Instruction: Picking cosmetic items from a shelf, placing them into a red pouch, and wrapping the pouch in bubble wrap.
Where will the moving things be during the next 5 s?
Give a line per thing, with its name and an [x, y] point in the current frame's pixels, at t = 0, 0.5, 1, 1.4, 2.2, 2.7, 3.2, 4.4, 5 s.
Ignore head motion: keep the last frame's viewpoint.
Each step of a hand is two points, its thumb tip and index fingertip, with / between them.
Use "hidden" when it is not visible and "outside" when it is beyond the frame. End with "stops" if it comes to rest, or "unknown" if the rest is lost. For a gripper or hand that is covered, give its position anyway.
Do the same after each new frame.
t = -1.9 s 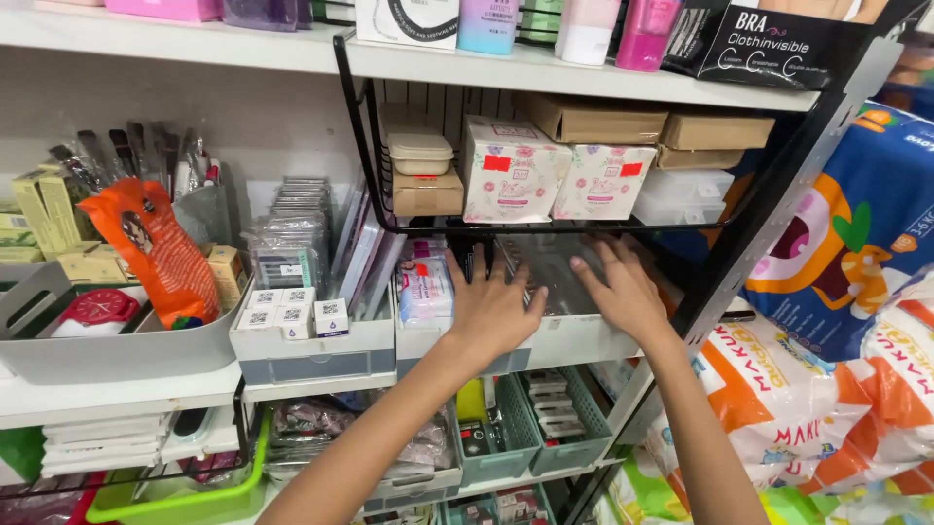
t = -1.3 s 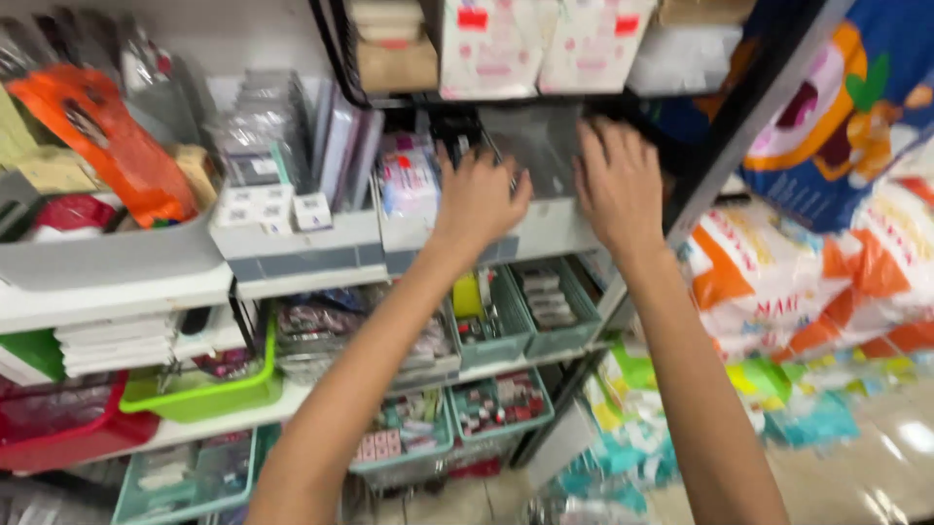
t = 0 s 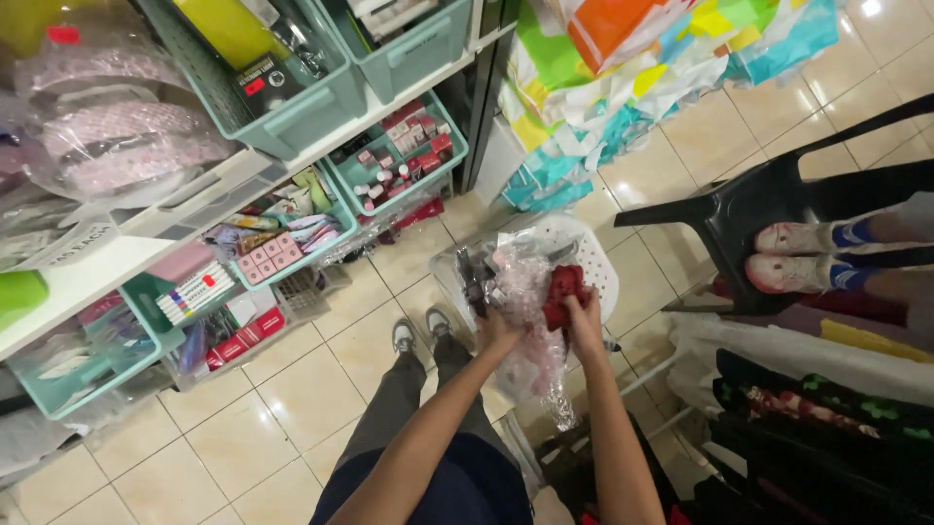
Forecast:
red cloth: [565, 293] [580, 307] [550, 355] [574, 309] [299, 419] [253, 442] [278, 405] [502, 321] [503, 347]
clear pack of pale hair clips: [476, 280] [467, 312] [410, 354] [406, 354] [373, 312] [284, 351] [301, 365] [312, 373] [348, 333]
small white card packet: hidden hidden [496, 380] [533, 346] [508, 319] [508, 319] [508, 319] hidden hidden
left hand: [536, 330]/[495, 310] [456, 310]/[453, 299] [397, 349]/[385, 337] [389, 351]/[378, 336] [336, 337]/[364, 326] [237, 363]/[281, 336] [241, 357]/[270, 340] [285, 371]/[324, 339] [321, 351]/[301, 325]
right hand: [559, 294]/[573, 290] [615, 291]/[600, 276] [514, 365]/[530, 347] [562, 326]/[566, 313] [356, 406]/[302, 387] [318, 417]/[265, 399] [319, 369]/[306, 331] [497, 338]/[506, 295] [424, 340]/[420, 313]

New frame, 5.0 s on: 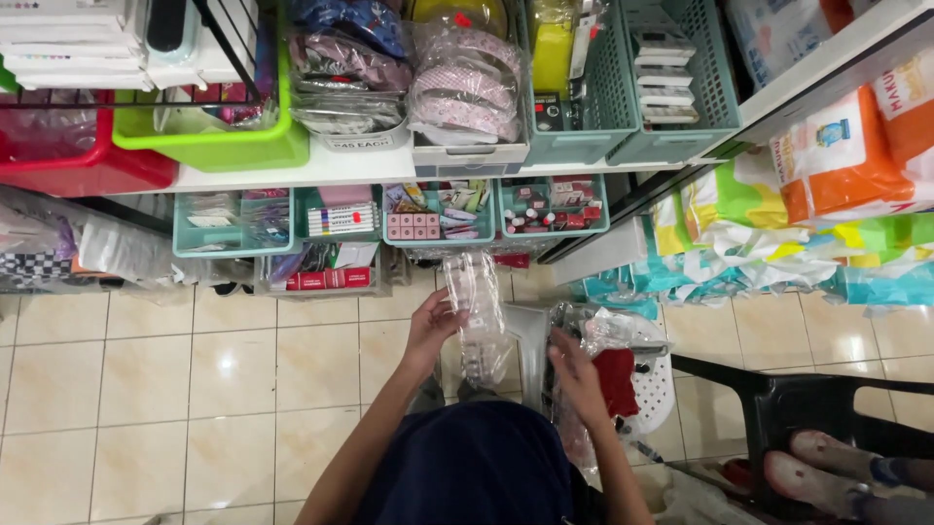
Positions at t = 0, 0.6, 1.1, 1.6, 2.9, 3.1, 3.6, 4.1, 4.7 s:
red cloth: [616, 382] [616, 382] [616, 382] [616, 382] [616, 382] [616, 382] [626, 368] [683, 379] [596, 328]
clear pack of pale hair clips: [476, 314] [558, 283] outside outside outside hidden hidden hidden hidden
small white card packet: hidden hidden hidden hidden hidden hidden hidden [603, 358] [551, 298]
left hand: [469, 313]/[456, 286] [551, 335]/[514, 258] [721, 234]/[789, 142] [478, 259]/[491, 203] [466, 281]/[471, 259] [507, 293]/[505, 281] [572, 390]/[556, 388] [588, 369]/[575, 365] [527, 324]/[533, 318]
right hand: [549, 349]/[549, 328] [588, 312]/[588, 275] outside outside [861, 265]/[836, 246] [706, 335]/[713, 322] [595, 362]/[633, 343] [667, 370]/[682, 372] [600, 311]/[570, 315]

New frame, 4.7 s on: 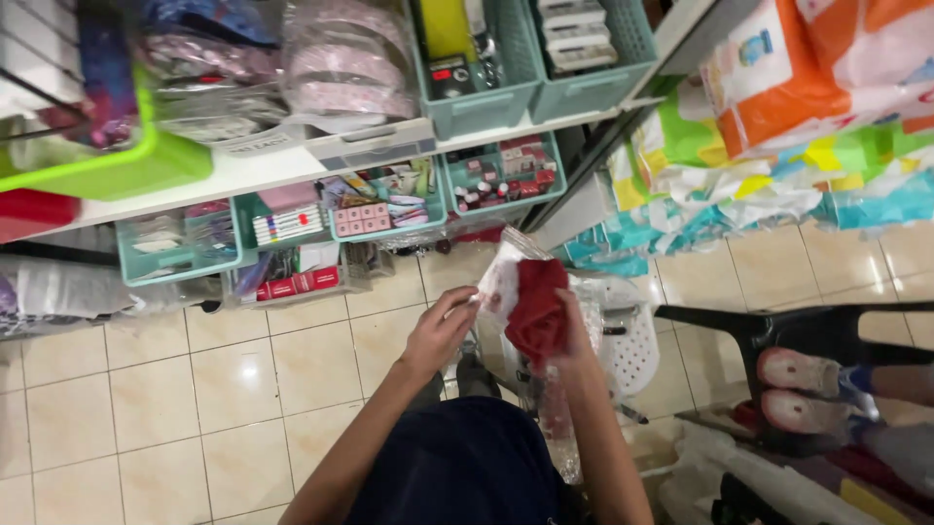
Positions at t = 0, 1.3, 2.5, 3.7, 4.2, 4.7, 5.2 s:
red cloth: [537, 309] [404, 286] [395, 274] [349, 301] [340, 291] [345, 292] [447, 322]
small white card packet: [504, 280] [398, 264] [396, 274] [374, 300] [393, 294] [383, 298] [353, 283]
left hand: [473, 313]/[478, 306] [364, 268]/[375, 250] [384, 256]/[411, 261] [356, 277]/[387, 272] [371, 278]/[405, 268] [361, 276]/[396, 265] [337, 270]/[351, 261]
right hand: [557, 285]/[531, 293] [451, 251]/[458, 216] [443, 269]/[416, 237] [411, 285]/[374, 266] [404, 284]/[365, 262] [397, 288]/[360, 271] [495, 281]/[492, 248]

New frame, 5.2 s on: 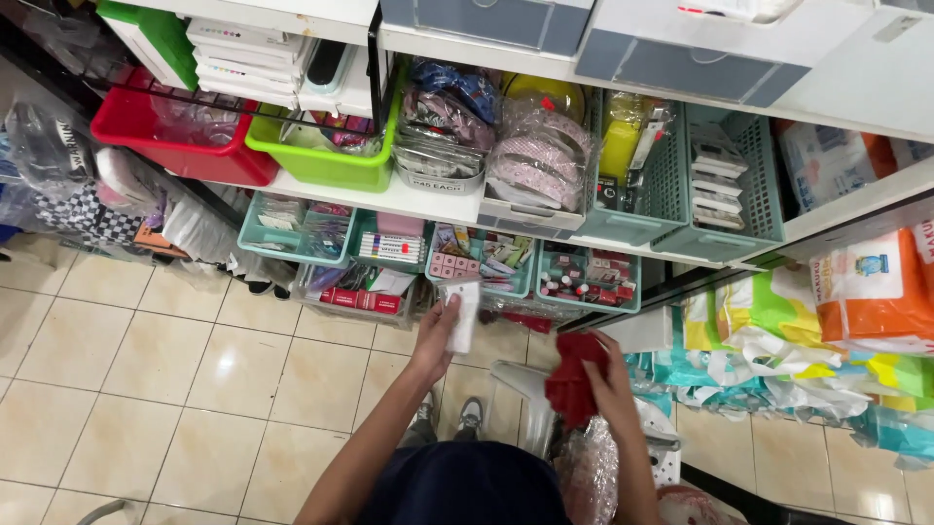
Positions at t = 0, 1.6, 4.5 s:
red cloth: [575, 376] hidden [639, 453]
small white card packet: [461, 315] [834, 269] hidden
left hand: [456, 299]/[464, 296] [479, 321]/[504, 333] [460, 316]/[479, 336]
right hand: [584, 360]/[589, 331] [835, 292]/[887, 279] [750, 498]/[736, 473]

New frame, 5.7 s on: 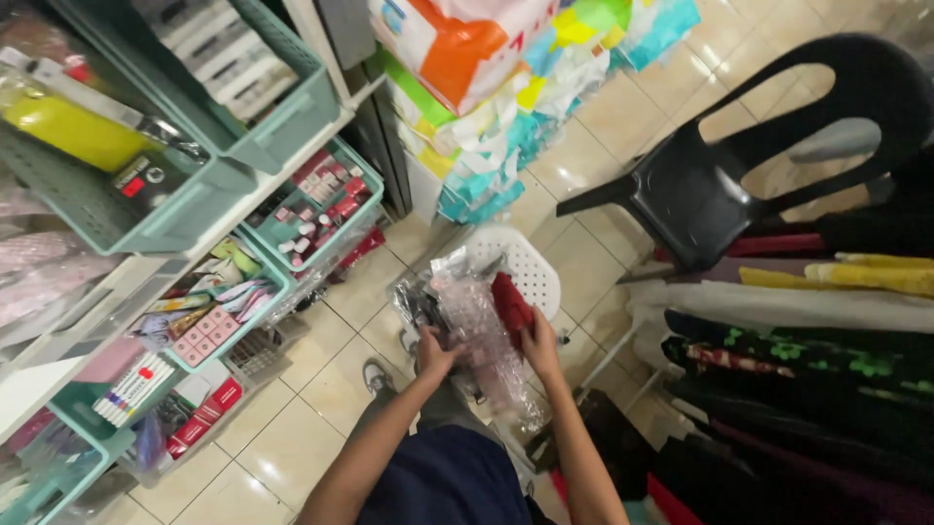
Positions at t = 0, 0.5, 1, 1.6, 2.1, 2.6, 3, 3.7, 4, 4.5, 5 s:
red cloth: [511, 308] [572, 332] [431, 378] [285, 465] [260, 474] [288, 404] [256, 443] [291, 450] [269, 374] [308, 345] [462, 322]
clear pack of pink hair clips: [423, 302] [431, 326] [387, 370] [322, 383] [281, 383] [300, 409] [290, 366] [288, 390] [284, 425] [303, 424] [323, 384]
left hand: [466, 344]/[437, 328] [410, 314]/[414, 319] [355, 334]/[367, 325] [266, 386]/[304, 359] [231, 389]/[259, 357] [249, 399]/[246, 376] [265, 379]/[299, 365] [239, 393]/[299, 368] [229, 380]/[269, 400] [273, 384]/[300, 388] [309, 388]/[298, 344]
right hand: [521, 325]/[522, 310] [589, 324]/[586, 323] [445, 356]/[443, 361] [335, 474]/[287, 426] [311, 468]/[262, 441] [304, 363]/[320, 336] [292, 442]/[279, 411] [345, 447]/[277, 440] [329, 369]/[278, 351] [349, 340]/[324, 319] [469, 352]/[470, 304]

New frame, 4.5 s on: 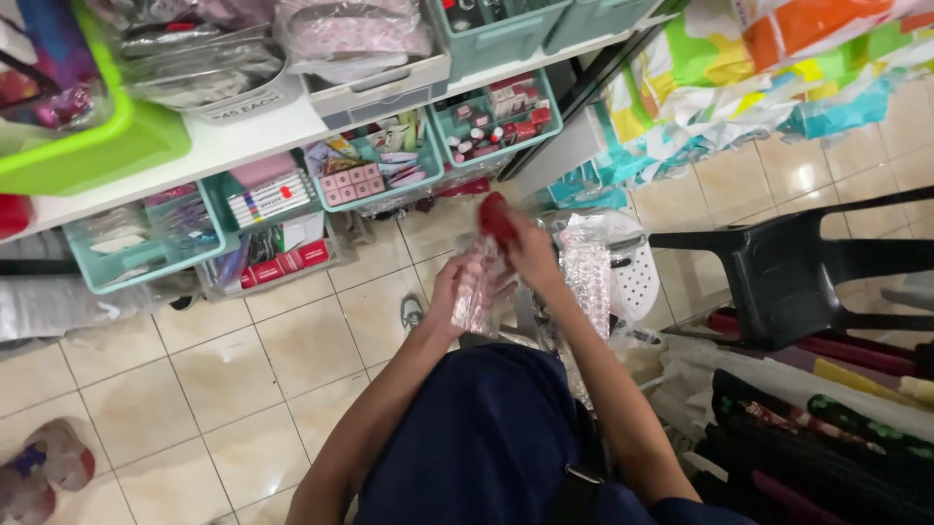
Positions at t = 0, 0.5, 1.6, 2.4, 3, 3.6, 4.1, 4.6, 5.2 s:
red cloth: [498, 222] [601, 275] hidden hidden hidden outside [634, 264] [697, 292] [675, 309]
clear pack of pink hair clips: [476, 284] [492, 262] [644, 42] outside outside hidden hidden hidden hidden
clear pack of silvery hair clips: [543, 271] [543, 271] [543, 271] [543, 271] [543, 271] [543, 271] [543, 271] [541, 248] [550, 274]
left hand: [477, 235]/[496, 251] [493, 256]/[490, 217] [537, 159]/[539, 97] outside outside unknown
right hand: [507, 241]/[498, 212] [571, 310]/[595, 268] [714, 120]/[761, 35] outside outside outside [597, 286]/[637, 263] [704, 301]/[694, 302] [669, 307]/[680, 310]

